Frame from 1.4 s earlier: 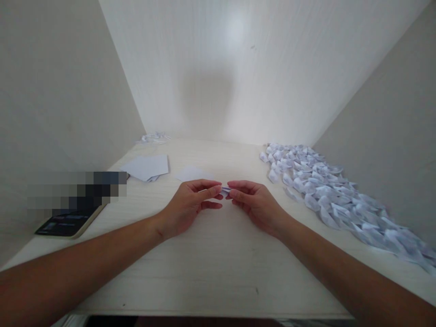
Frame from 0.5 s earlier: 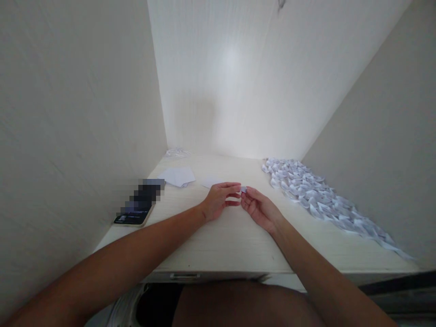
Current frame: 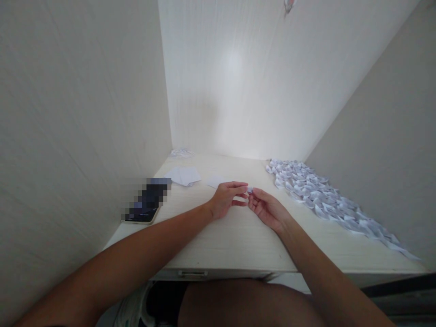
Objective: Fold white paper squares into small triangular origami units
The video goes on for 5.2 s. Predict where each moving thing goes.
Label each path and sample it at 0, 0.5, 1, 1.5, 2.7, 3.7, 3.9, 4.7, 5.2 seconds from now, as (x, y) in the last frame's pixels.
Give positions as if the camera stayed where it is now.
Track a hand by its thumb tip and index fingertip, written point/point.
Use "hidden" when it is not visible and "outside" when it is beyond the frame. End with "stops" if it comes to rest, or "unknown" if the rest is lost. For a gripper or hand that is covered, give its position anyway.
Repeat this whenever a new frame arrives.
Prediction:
small folded white paper unit: (249, 192) (250, 191) (249, 192) (256, 204) (255, 203) (251, 191) (251, 189) (248, 196) (245, 198)
left hand: (250, 187)/(248, 186) (248, 189)/(248, 187) (247, 190)/(248, 187) (257, 203)/(253, 199) (255, 205)/(254, 201) (247, 191)/(248, 187) (249, 189)/(248, 184) (249, 198)/(247, 193) (248, 199)/(244, 195)
right hand: (252, 190)/(254, 189) (252, 189)/(255, 189) (252, 190)/(251, 188) (195, 189)/(190, 185) (175, 173)/(167, 173) (256, 190)/(254, 188) (255, 189)/(254, 186) (250, 196)/(247, 194) (244, 198)/(244, 199)

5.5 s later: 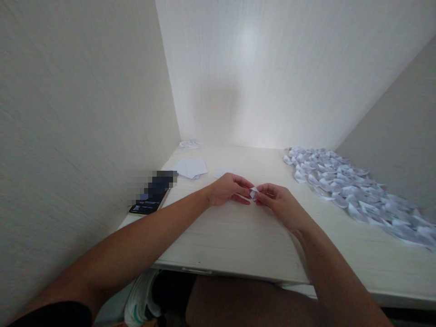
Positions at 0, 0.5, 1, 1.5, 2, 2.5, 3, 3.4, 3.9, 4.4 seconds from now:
left hand: (257, 194)/(254, 189) (259, 194)/(254, 187) (264, 189)/(255, 184) (257, 184)/(256, 183) (254, 184)/(254, 185) (256, 188)/(255, 181) (264, 188)/(255, 186) (253, 183)/(253, 189) (255, 188)/(257, 188) (251, 199)/(251, 201)
right hand: (250, 193)/(253, 193) (250, 191)/(254, 194) (258, 187)/(257, 189) (261, 183)/(258, 181) (257, 182)/(254, 182) (258, 187)/(256, 187) (256, 190)/(253, 190) (258, 188)/(255, 192) (259, 191)/(256, 195) (259, 205)/(262, 208)

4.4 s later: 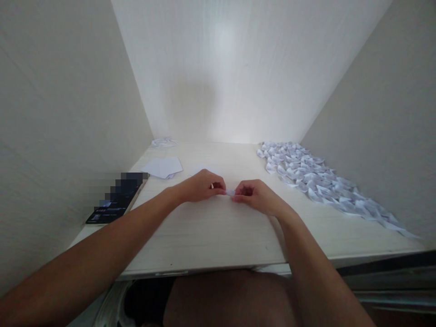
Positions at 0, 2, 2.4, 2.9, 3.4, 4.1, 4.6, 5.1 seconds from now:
small folded white paper unit: (230, 193) (257, 139) hidden hidden hidden hidden hidden hidden
white paper square: (196, 171) (226, 177) (225, 180) (229, 179) (237, 184) (243, 186) (238, 175) (240, 178)
left hand: (225, 193)/(226, 194) (227, 188)/(229, 185) (226, 189)/(225, 180) (228, 180)/(220, 160) (234, 185)/(229, 164) (236, 195)/(239, 192) (234, 175)/(227, 165) (235, 177)/(229, 167)
right hand: (233, 198)/(236, 200) (251, 137)/(252, 135) (224, 186)/(224, 172) (233, 188)/(237, 167) (245, 175)/(248, 173) (247, 174)/(246, 174) (245, 185)/(249, 179) (247, 179)/(248, 182)

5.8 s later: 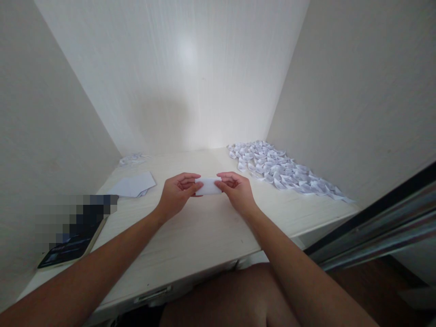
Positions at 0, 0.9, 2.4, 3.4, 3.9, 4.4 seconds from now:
right hand: (214, 182)/(217, 176) (213, 184)/(214, 179) (213, 186)/(212, 190) stops

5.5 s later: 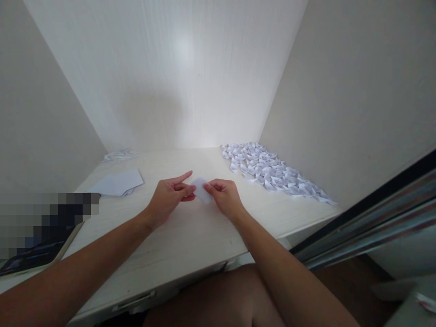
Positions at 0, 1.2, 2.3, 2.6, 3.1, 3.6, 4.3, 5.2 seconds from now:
white paper square: (202, 190) (202, 188) (205, 182) (209, 182) (206, 187) (205, 182) (203, 184) (203, 186)
left hand: (201, 186)/(193, 172) (209, 194)/(196, 173) (202, 191)/(197, 172) (201, 197)/(204, 174) (199, 193)/(204, 189) (198, 189)/(200, 188) (200, 183)/(197, 181) (202, 185)/(198, 180)
right hand: (204, 183)/(204, 191) (204, 182)/(205, 188) (209, 179)/(210, 184) (213, 179)/(215, 183) (209, 183)/(212, 189) (213, 180)/(212, 179) (203, 186)/(204, 189) (205, 183)/(210, 177)

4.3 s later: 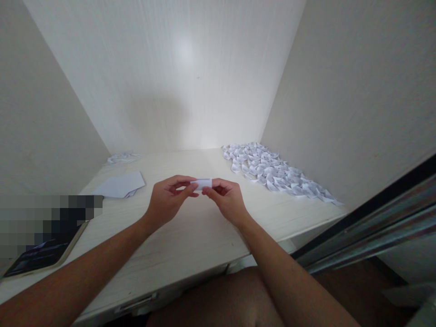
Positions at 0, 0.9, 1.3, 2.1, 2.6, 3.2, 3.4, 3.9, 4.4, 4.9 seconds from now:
white paper square: (202, 185) (203, 188) (202, 188) (201, 192) (199, 192) (199, 191) (197, 190) (196, 193) (191, 193) (200, 186)
left hand: (200, 184)/(197, 182) (202, 187)/(197, 182) (201, 186)/(198, 182) (202, 190)/(198, 180) (198, 192)/(196, 183) (197, 194)/(196, 182) (200, 197)/(198, 182) (204, 199)/(198, 176) (206, 199)/(199, 176) (198, 189)/(191, 174)
right hand: (202, 188)/(204, 190) (204, 184)/(210, 179) (203, 185)/(207, 181) (206, 188)/(205, 192) (204, 189)/(204, 192) (202, 187)/(202, 190) (201, 189)/(201, 191) (199, 189)/(199, 191) (194, 190)/(196, 192) (205, 183)/(205, 186)

